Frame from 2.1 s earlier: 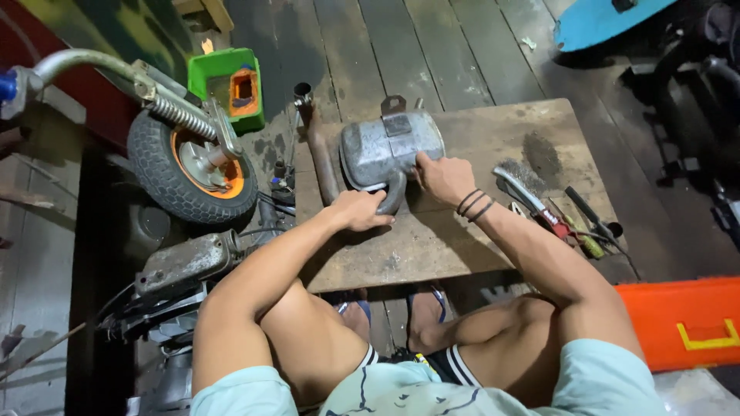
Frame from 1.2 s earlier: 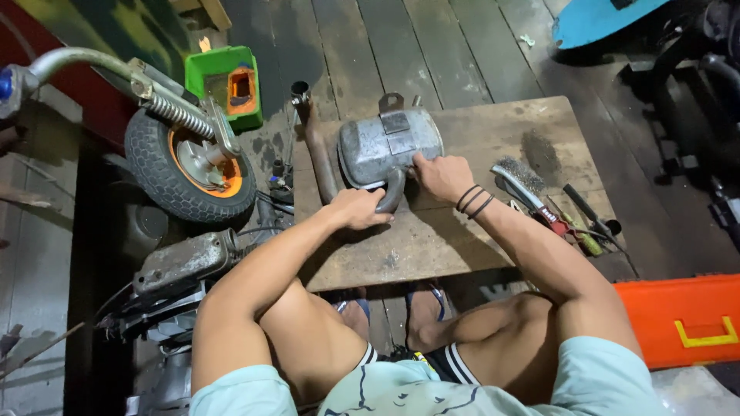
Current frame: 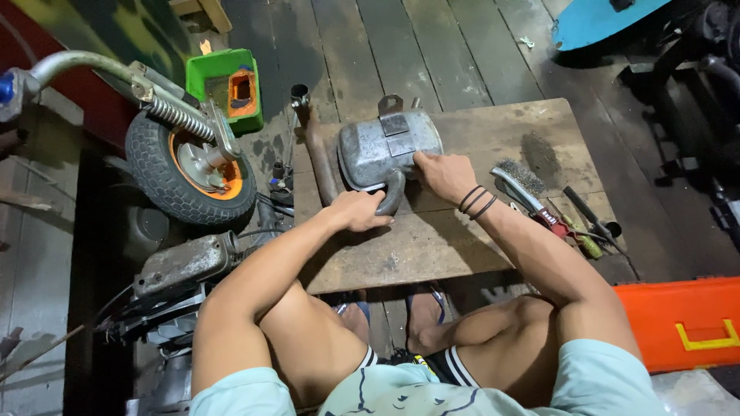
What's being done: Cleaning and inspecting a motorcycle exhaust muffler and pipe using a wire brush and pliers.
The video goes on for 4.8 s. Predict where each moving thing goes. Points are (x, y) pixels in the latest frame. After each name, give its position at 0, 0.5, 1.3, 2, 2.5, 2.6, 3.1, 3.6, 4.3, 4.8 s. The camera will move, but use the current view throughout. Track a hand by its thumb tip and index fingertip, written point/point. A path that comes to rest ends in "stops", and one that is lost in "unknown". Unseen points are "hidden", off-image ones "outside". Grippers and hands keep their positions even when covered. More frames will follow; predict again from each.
small thin gray scraping tool: hidden hidden hidden hidden hidden hidden hidden hidden (408, 162) (415, 177)
left hand: (389, 222)/(375, 206) (390, 222)/(376, 206) (390, 222)/(375, 207) (390, 221)/(376, 206) (391, 221)/(377, 207) (390, 224)/(377, 209) (390, 223)/(377, 208) (391, 223)/(377, 208) (388, 230)/(375, 209) (376, 230)/(368, 213)
right hand: (426, 165)/(419, 159) (429, 172)/(420, 169) (424, 170)/(419, 164) (428, 171)/(419, 167) (428, 169)/(420, 166) (429, 173)/(425, 174) (427, 175)/(424, 174) (424, 175)/(418, 172) (417, 166)/(420, 156) (421, 177)/(429, 176)

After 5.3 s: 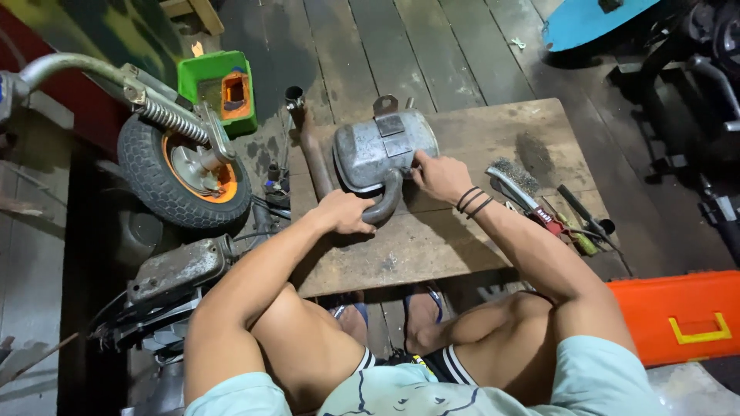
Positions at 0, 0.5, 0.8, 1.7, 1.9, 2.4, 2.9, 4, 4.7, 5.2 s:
metal exhaust muffler with curved pipe: (383, 150) (383, 151) (383, 150) (385, 148) (386, 146) (384, 148) (382, 147) (385, 104) (411, 143) (421, 137)
small thin gray scraping tool: (408, 172) (409, 169) (411, 169) (416, 168) (412, 169) (414, 174) (421, 167) (467, 117) (481, 102) (479, 119)
left hand: (374, 230)/(367, 212) (375, 231)/(367, 212) (375, 231)/(366, 212) (375, 232)/(368, 211) (376, 230)/(369, 209) (375, 230)/(367, 209) (376, 229)/(368, 209) (369, 121)/(355, 99) (379, 115)/(364, 80) (400, 77)/(374, 52)
right hand: (416, 171)/(421, 166) (414, 172)/(420, 167) (418, 173)/(421, 169) (430, 163)/(437, 168) (417, 174)/(423, 168) (419, 180)/(426, 178) (429, 164)/(432, 160) (469, 124)/(471, 118) (488, 108)/(485, 103) (484, 120)/(487, 115)

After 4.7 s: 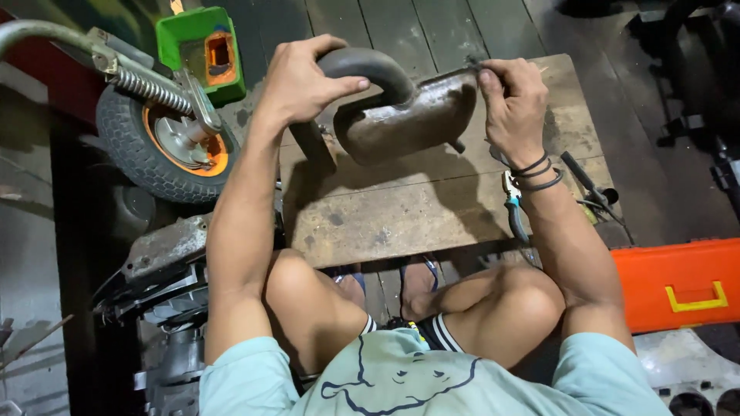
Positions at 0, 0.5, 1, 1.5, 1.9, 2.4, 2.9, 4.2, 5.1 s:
metal exhaust muffler with curved pipe: (399, 116) (410, 108) (408, 111) (409, 110) (403, 112) (402, 113) (404, 111) (406, 116) (399, 134)
small thin gray scraping tool: (475, 66) (473, 85) (461, 81) (460, 76) (436, 88) (436, 87) (452, 84) (487, 79) (494, 105)
left hand: (361, 85)/(343, 44) (383, 40)/(353, 10) (379, 44)/(353, 23) (379, 44)/(352, 21) (377, 43)/(351, 22) (373, 43)/(347, 21) (377, 44)/(349, 23) (372, 55)/(342, 29) (350, 114)/(324, 82)
right hand: (483, 73)/(480, 67) (479, 87)/(482, 80) (458, 73)/(480, 79) (467, 72)/(485, 72) (441, 85)/(460, 85) (440, 83)/(459, 78) (453, 79)/(472, 76) (491, 84)/(488, 72) (479, 106)/(483, 113)

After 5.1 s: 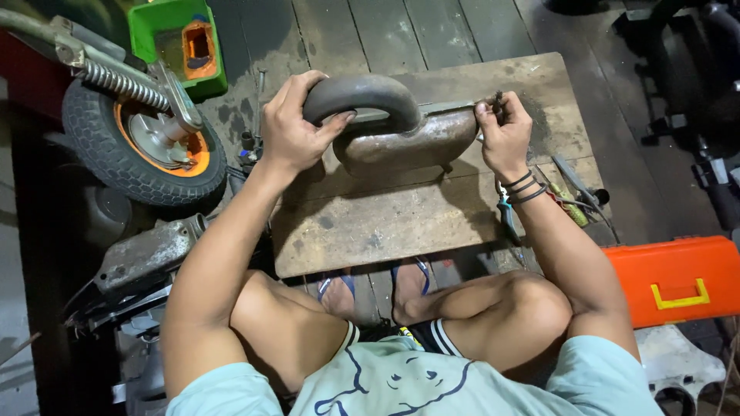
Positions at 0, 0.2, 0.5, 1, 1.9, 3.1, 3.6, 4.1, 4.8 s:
small thin gray scraping tool: (496, 105) (497, 105) (499, 105) (503, 104) (478, 119) (480, 105) (474, 189) (481, 193) (481, 193)
pliers with teal and black handles: (506, 211) (506, 211) (506, 211) (506, 211) (506, 211) (506, 211) (509, 200) (510, 193) (525, 182)
left hand: (351, 111)/(324, 78) (351, 109)/(325, 75) (352, 109)/(326, 75) (354, 107)/(326, 74) (353, 103)/(327, 70) (357, 101)/(331, 68) (367, 79)/(338, 45) (367, 88)/(357, 53) (373, 84)/(381, 57)
right hand: (480, 105)/(485, 113) (480, 105)/(484, 111) (481, 105)/(485, 111) (483, 105)/(485, 108) (468, 117)/(466, 93) (466, 94)/(471, 96) (477, 190)/(485, 180) (503, 211)/(527, 190) (518, 194)/(530, 167)

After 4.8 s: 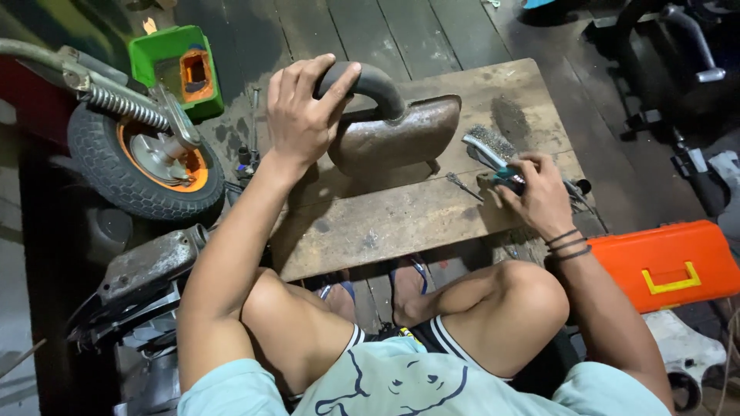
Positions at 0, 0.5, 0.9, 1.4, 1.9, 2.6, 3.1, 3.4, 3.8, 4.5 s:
pliers with teal and black handles: (508, 177) (507, 148) (513, 108) (472, 103) (472, 103) (465, 107) (465, 93) (522, 69) (472, 100) (469, 98)
left hand: (352, 90)/(357, 64) (365, 80)/(362, 41) (370, 67)/(366, 30) (376, 68)/(374, 30) stops
right hand: (502, 189)/(512, 163) (500, 149)/(512, 125) (521, 116)/(552, 81) (471, 114)/(491, 87) (471, 115)/(493, 89) (464, 118)/(481, 95) (470, 94)/(481, 77) (536, 76)/(574, 35) (477, 114)/(504, 66) (476, 106)/(490, 76)

